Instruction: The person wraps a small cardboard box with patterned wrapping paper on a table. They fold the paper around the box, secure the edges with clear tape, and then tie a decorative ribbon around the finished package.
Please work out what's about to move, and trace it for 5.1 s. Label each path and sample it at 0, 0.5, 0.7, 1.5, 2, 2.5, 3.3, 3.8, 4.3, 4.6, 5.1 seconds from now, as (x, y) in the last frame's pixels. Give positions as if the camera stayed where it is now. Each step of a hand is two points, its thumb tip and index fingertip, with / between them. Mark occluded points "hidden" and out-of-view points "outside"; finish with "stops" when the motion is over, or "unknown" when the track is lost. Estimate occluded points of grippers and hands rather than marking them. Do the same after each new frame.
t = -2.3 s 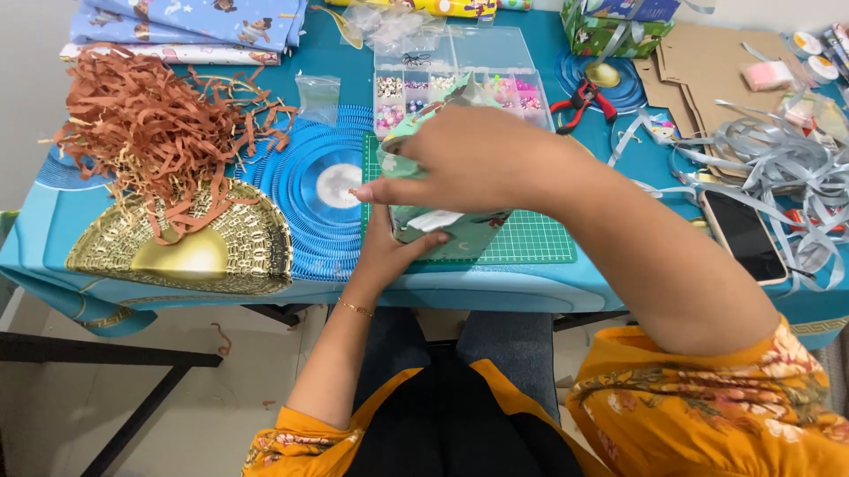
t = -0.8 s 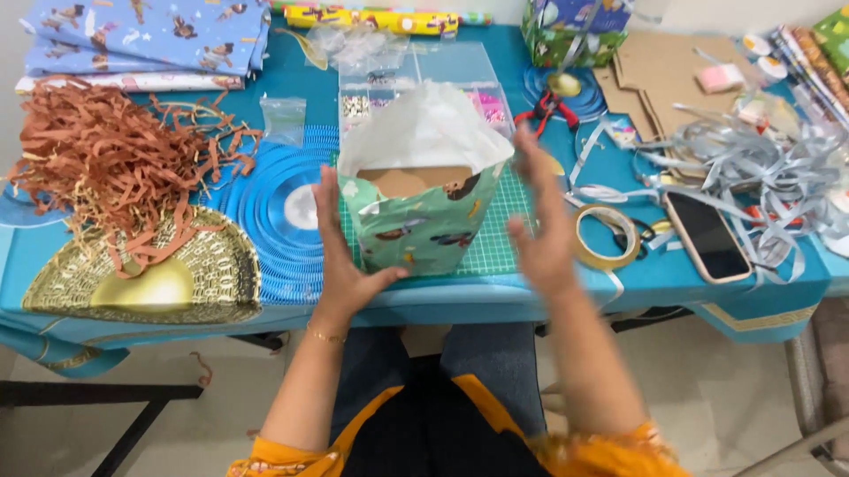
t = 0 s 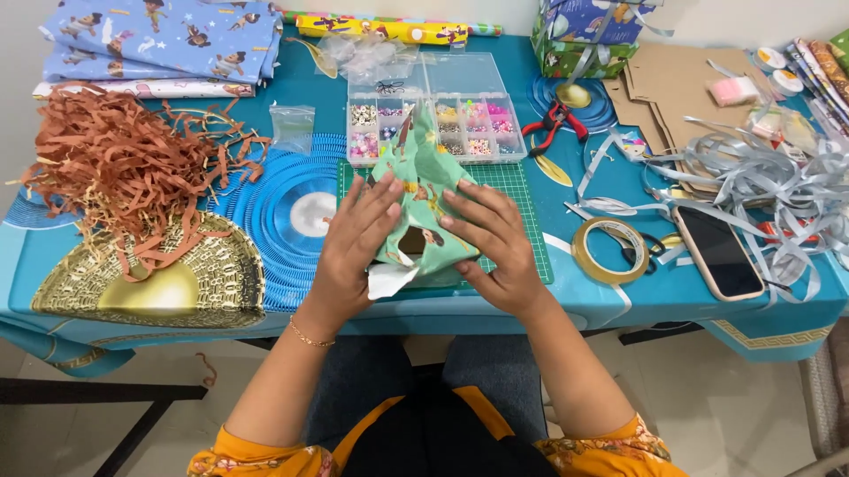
left hand: (419, 272)/(407, 207) (409, 261)/(428, 228) (397, 254)/(423, 231) (415, 293)/(395, 248) (418, 209)/(411, 182) (404, 255)/(400, 208) (404, 212)/(399, 201) (410, 206)/(421, 204) (411, 215)/(387, 145) (409, 212)/(397, 151) (406, 209)/(392, 154)
right hand: (453, 266)/(438, 219) (452, 264)/(430, 239) (460, 252)/(438, 239) (460, 251)/(444, 228) (450, 228)/(447, 207) (455, 257)/(453, 211) (466, 222)/(457, 229) (460, 220)/(456, 211) (453, 190)/(461, 192) (449, 195)/(461, 182) (427, 201)/(432, 164)

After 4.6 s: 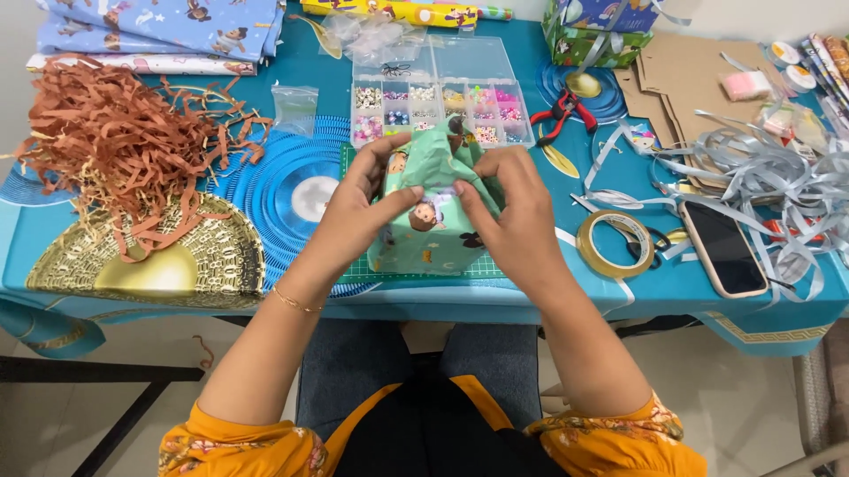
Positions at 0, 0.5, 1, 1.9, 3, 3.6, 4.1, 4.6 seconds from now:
box in mint green wrapping paper: (430, 208) (427, 214) (430, 213) (446, 212) stops
left hand: (420, 199)/(409, 135) (417, 196)/(404, 138) (415, 193)/(403, 143) (437, 189)/(442, 157) (408, 184)/(425, 171) (442, 237)/(444, 192) (442, 235)/(444, 198) (445, 236)/(447, 192)
right hand: (462, 182)/(475, 169) (439, 188)/(445, 150) (429, 181)/(465, 104) (447, 125)/(456, 123) (465, 193)/(443, 177) (458, 211)/(444, 196) (450, 228)/(451, 215) (459, 216)/(457, 217)

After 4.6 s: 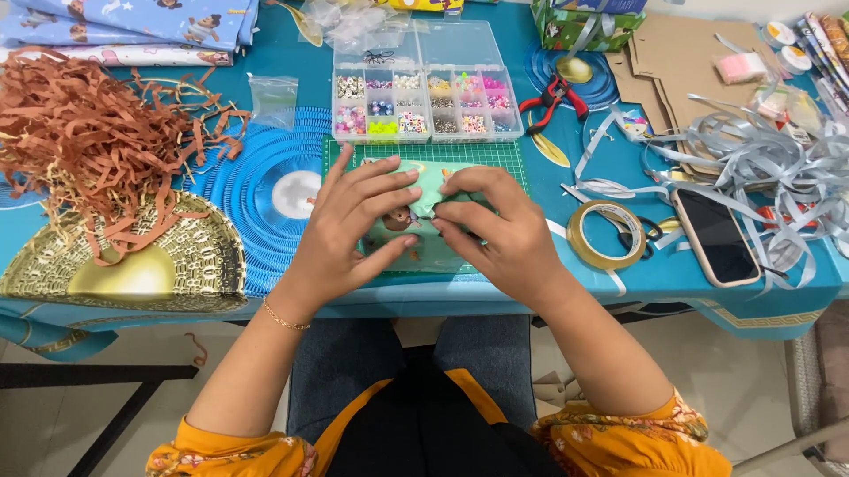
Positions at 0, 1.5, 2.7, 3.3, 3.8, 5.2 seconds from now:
left hand: (424, 237)/(424, 191) (417, 204)/(430, 171) (429, 216)/(430, 197) (426, 229)/(431, 225) (439, 260)/(419, 222) (420, 228)/(415, 203)
right hand: (438, 216)/(435, 216) (442, 192)/(433, 183) (436, 210)/(445, 210) (426, 214)/(427, 208) (419, 244)/(415, 224) (593, 267)/(601, 244)

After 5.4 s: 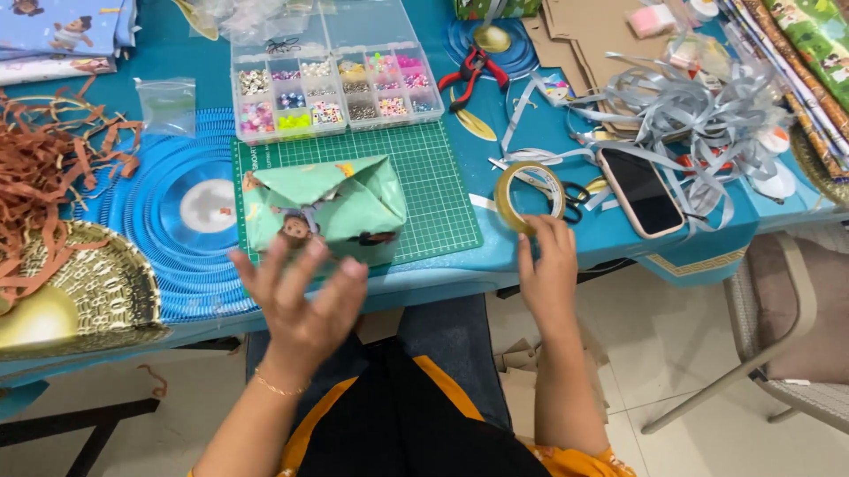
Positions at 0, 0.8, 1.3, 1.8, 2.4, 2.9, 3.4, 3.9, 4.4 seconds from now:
roll of clear tape: (529, 197) (519, 211) (510, 222) (524, 197) (534, 186) (521, 200) (519, 200) (511, 200) (508, 203)
black-handled scissors: (560, 193) (560, 193) (560, 193) (560, 193) (562, 207) (598, 212) (582, 204) (560, 215) (560, 215)
left hand: (365, 267)/(362, 262) (497, 220)/(498, 220) (525, 183)/(524, 181) (551, 177)/(559, 151) (556, 177)/(561, 138) (530, 199)/(563, 143) (529, 198)/(560, 126) (527, 196)/(549, 114) (517, 184)/(531, 107)
right hand: (527, 234)/(523, 217) (522, 255)/(520, 237) (486, 247)/(485, 243) (561, 212)/(552, 195) (572, 229)/(569, 204) (620, 256)/(597, 213) (597, 226)/(589, 201) (515, 230)/(519, 217) (497, 243)/(498, 234)

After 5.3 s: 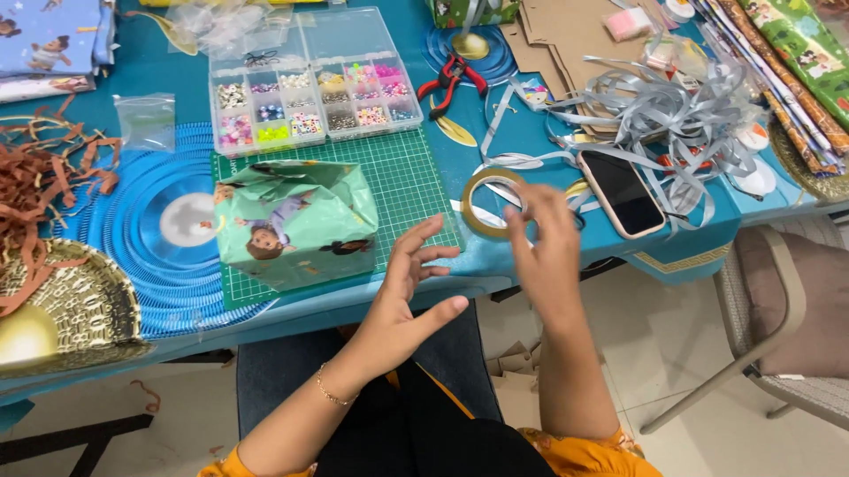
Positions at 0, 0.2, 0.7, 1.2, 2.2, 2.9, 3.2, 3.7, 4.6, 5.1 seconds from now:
box in mint green wrapping paper: (296, 223) (296, 223) (296, 223) (309, 229) (309, 224) (309, 223) (308, 222) (312, 220) (325, 223) (315, 233)
piece of clear tape: (444, 220) (437, 242) (433, 278) (353, 256) (299, 252) (302, 247) (300, 250) (301, 250) hidden hidden
left hand: (467, 301)/(441, 223) (451, 319)/(430, 244) (250, 209)/(207, 142) (301, 268)/(286, 224) (302, 253)/(288, 240) (306, 250)/(287, 238) (305, 247)/(286, 232) (306, 247)/(285, 238) (319, 279)/(226, 184) (271, 289)/(204, 191)
right hand: (512, 208)/(515, 185) (452, 254)/(442, 240) (458, 282)/(450, 276) (373, 250)/(370, 254) (306, 249)/(324, 255) (308, 243)/(323, 250) (307, 249)/(332, 254) (311, 248)/(358, 254) (342, 286)/(369, 198) (327, 283)/(374, 194)

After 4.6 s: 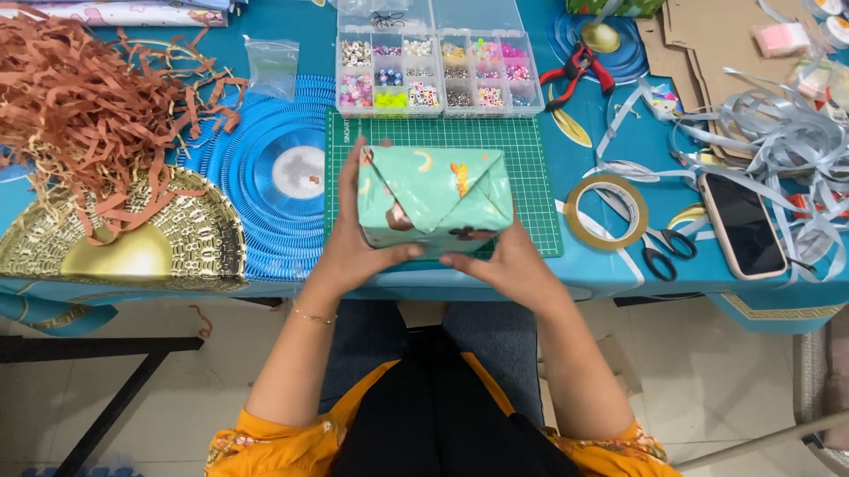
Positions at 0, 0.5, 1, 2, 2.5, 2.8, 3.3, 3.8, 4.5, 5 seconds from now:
box in mint green wrapping paper: (435, 199) (430, 207) (445, 164) (439, 166) (436, 172) (434, 171) (414, 132) (443, 131) (470, 132) (453, 140)
left hand: (428, 255)/(357, 142) (393, 258)/(338, 145) (300, 227)/(313, 127) (462, 249)/(476, 164) (470, 253)/(470, 165) (494, 250)/(482, 147) (492, 197)/(488, 107) (499, 199)/(498, 109) (535, 234)/(575, 132) (499, 233)/(539, 137)
right hand: (439, 265)/(480, 181) (427, 260)/(493, 179) (471, 229)/(523, 160) (451, 225)/(457, 171) (653, 243)/(684, 220) (727, 198)/(758, 205) (444, 177)/(441, 112) (555, 93)/(585, 52) (566, 108)/(575, 68) (581, 93)/(598, 57)

